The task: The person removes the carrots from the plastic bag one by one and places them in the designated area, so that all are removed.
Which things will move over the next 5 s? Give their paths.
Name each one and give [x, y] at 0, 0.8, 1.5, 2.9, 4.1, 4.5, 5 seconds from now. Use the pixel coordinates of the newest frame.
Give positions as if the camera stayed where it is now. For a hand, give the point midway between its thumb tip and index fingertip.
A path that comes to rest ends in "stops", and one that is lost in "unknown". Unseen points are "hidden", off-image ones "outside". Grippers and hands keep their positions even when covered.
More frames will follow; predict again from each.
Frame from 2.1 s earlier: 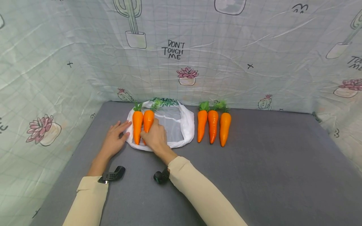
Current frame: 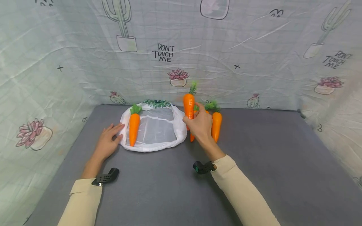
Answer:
orange toy carrot with feathery green top: [189, 108] [222, 112] [228, 122] [227, 125] stops
right hand: [191, 109] [223, 114] [231, 123] [228, 128] [194, 116] [164, 118] [138, 126]

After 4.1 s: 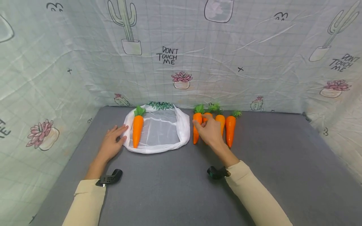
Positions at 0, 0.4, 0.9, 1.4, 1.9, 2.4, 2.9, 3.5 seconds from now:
orange toy carrot with broad green leaves: [137, 129] [137, 129] [137, 129] [137, 128] [138, 126] [151, 119] [171, 116] hidden
right hand: [197, 118] [167, 121] [141, 128] [136, 132] [136, 130] [150, 121] [172, 119] unknown

